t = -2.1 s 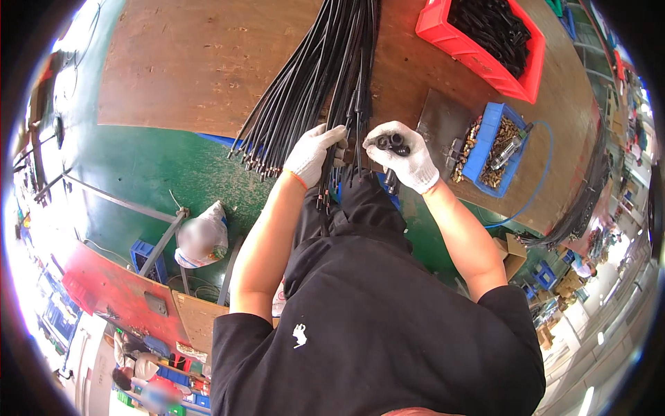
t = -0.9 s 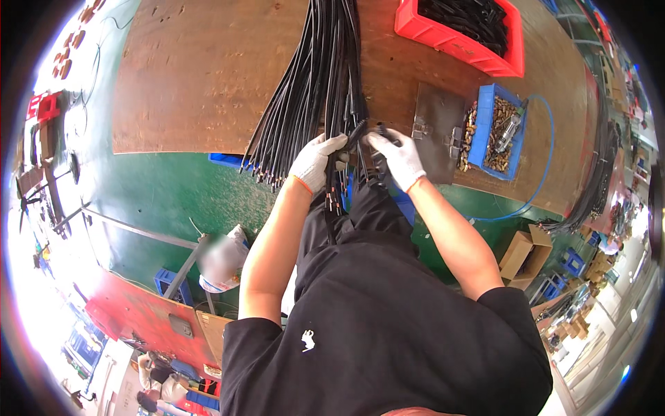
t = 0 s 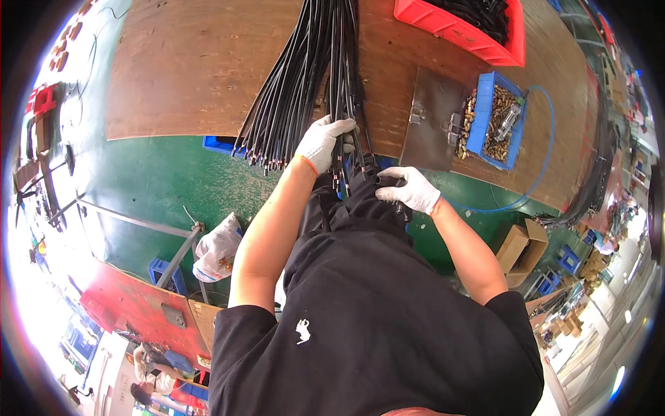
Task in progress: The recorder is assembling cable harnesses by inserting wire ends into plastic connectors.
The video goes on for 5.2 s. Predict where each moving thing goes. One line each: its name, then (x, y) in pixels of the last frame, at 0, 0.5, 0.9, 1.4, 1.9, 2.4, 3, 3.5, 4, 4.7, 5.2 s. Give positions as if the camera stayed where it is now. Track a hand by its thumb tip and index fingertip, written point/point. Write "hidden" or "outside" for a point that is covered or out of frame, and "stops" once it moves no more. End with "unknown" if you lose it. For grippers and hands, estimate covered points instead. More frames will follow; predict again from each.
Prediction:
handful of black connector sleeves: (389, 184) (383, 177) (360, 108) (376, 131) (380, 185) (366, 158) (368, 105) (372, 118) (382, 175) (369, 148) (355, 85)
left hand: (357, 123)/(355, 124) (362, 123)/(360, 122) (335, 117)/(337, 128) (340, 123)/(342, 122) (359, 123)/(356, 126) (361, 126)/(356, 124) (337, 113)/(344, 122) (349, 118)/(355, 118) (359, 117)/(357, 120) (365, 116)/(363, 121) (344, 105)/(354, 114)
right hand: (381, 195)/(378, 179) (377, 185)/(372, 176) (355, 98)/(351, 102) (367, 136)/(368, 135) (367, 191)/(370, 184) (357, 157)/(363, 158) (353, 95)/(356, 93) (364, 113)/(362, 109) (377, 185)/(377, 169) (360, 153)/(359, 147) (344, 81)/(351, 72)

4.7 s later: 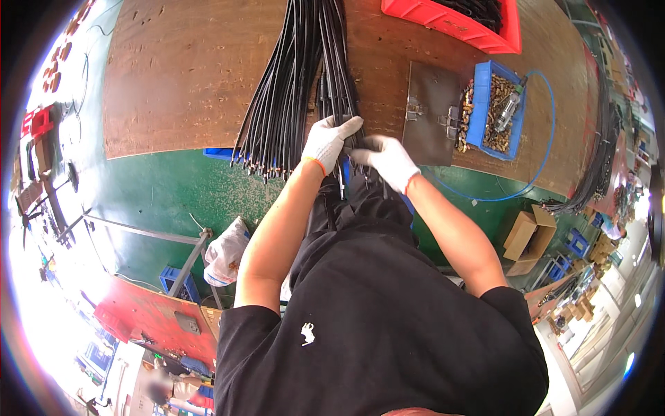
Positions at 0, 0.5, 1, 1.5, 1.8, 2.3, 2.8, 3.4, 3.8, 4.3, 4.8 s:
handful of black connector sleeves: (366, 149) (348, 85) (360, 116) (380, 140) (389, 181) (396, 192) (365, 133) (377, 116) (401, 173) (404, 180) (365, 126)
left hand: (360, 117)/(358, 122) (337, 108)/(348, 115) (351, 116)/(352, 111) (346, 117)/(352, 118) (356, 113)/(356, 124) (359, 112)/(361, 117) (357, 114)/(361, 118) (349, 123)/(354, 127) (355, 114)/(363, 114) (361, 110)/(367, 111) (361, 119)/(368, 121)
right hand: (357, 155)/(357, 148) (336, 82)/(343, 71) (360, 97)/(359, 95) (376, 144)/(372, 134) (385, 193)/(379, 177) (391, 204)/(387, 186) (362, 138)/(360, 135) (379, 120)/(374, 106) (401, 184)/(392, 166) (402, 193)/(395, 173) (364, 133)/(361, 118)

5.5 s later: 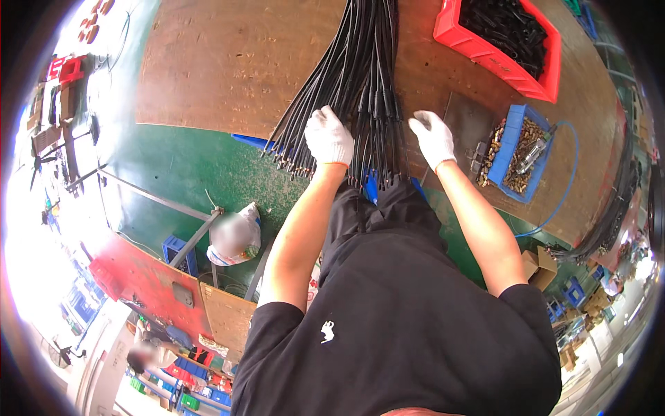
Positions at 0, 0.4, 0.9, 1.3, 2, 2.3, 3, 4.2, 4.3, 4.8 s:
bundle of black cables: (359, 78) (358, 74) (362, 69) (357, 64) (364, 40) (356, 36) (346, 30) (349, 30) (348, 29) (356, 48)
handful of black connector sleeves: hidden hidden hidden hidden hidden hidden hidden (501, 37) (503, 38) (409, 123)
left hand: (343, 125)/(330, 114) (341, 117)/(335, 113) (345, 115)/(335, 96) (343, 106)/(339, 106) (344, 113)/(346, 117) (343, 118)/(344, 111) (339, 127)/(339, 120) (341, 128)/(340, 122) (340, 127)/(340, 121) (353, 125)/(357, 128)
right hand: (413, 121)/(419, 116) (436, 145)/(436, 142) (441, 162)/(441, 157) (450, 182)/(450, 175) (447, 188)/(446, 183) (468, 148)/(470, 141) (489, 13)/(498, 41) (506, 28)/(511, 23) (509, 31)/(514, 23) (408, 116)/(412, 94)

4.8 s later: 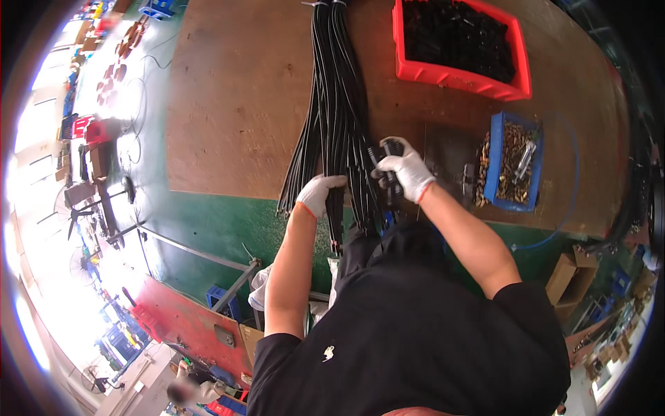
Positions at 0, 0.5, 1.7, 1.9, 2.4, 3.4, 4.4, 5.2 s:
bundle of black cables: (335, 109) (340, 127) (339, 139) (339, 135) (336, 135) (336, 138) (343, 147) (344, 144)
handful of black connector sleeves: (388, 168) (373, 195) (371, 241) (373, 236) (361, 190) (364, 174) (380, 240) (380, 245)
left hand: (346, 179)/(350, 180) (352, 176)/(356, 178) (357, 179)/(359, 175) (358, 181)/(358, 176) (348, 178)/(351, 178) (354, 186)/(355, 181) (359, 182)/(360, 181) (363, 183)/(364, 178)
right hand: (384, 163)/(387, 141) (363, 196)/(371, 176) (362, 243)/(366, 225) (364, 240)/(371, 220) (354, 196)/(362, 177) (354, 173)/(362, 160) (374, 252)/(378, 233) (372, 257)/(377, 239)

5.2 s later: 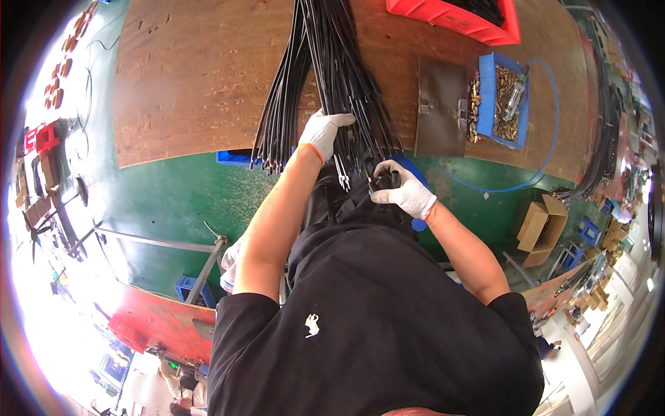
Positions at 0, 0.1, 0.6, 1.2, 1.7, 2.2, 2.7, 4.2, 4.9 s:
handful of black connector sleeves: (383, 183) (384, 176) (357, 77) (364, 123) (374, 119) (380, 160) (373, 170) (360, 103) (386, 153)
left hand: (355, 117)/(354, 112) (356, 116)/(354, 111) (336, 112)/(339, 113) (350, 107)/(354, 113) (341, 114)/(345, 117) (343, 117)/(346, 121) (352, 117)/(354, 117) (340, 112)/(346, 117) (347, 114)/(347, 119)
right hand: (376, 199)/(379, 178) (372, 186)/(379, 166) (342, 78)/(356, 73) (359, 131)/(364, 115) (364, 119)/(364, 117) (363, 168)/(368, 167) (359, 184)/(364, 180) (358, 92)/(353, 98) (370, 157)/(370, 153)

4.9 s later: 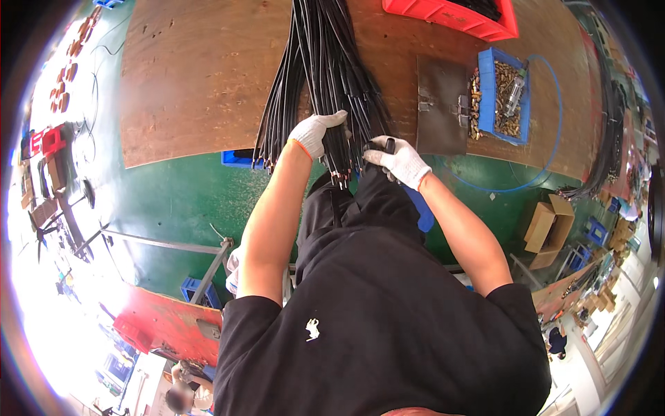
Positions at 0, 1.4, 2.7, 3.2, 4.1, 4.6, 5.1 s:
handful of black connector sleeves: (386, 150) (359, 74) (394, 188) (380, 159) (385, 135) (372, 175) (381, 181)
left hand: (346, 112)/(347, 118) (328, 108)/(337, 115) (354, 112)/(352, 109) (359, 111)/(357, 110) (338, 110)/(341, 108) (343, 109)/(344, 112) (347, 109)/(345, 110)
right hand: (369, 154)/(370, 151) (343, 74)/(349, 74) (383, 199)/(382, 184) (370, 167)/(369, 168) (382, 124)/(380, 130) (367, 185)/(367, 170) (373, 188)/(374, 175)

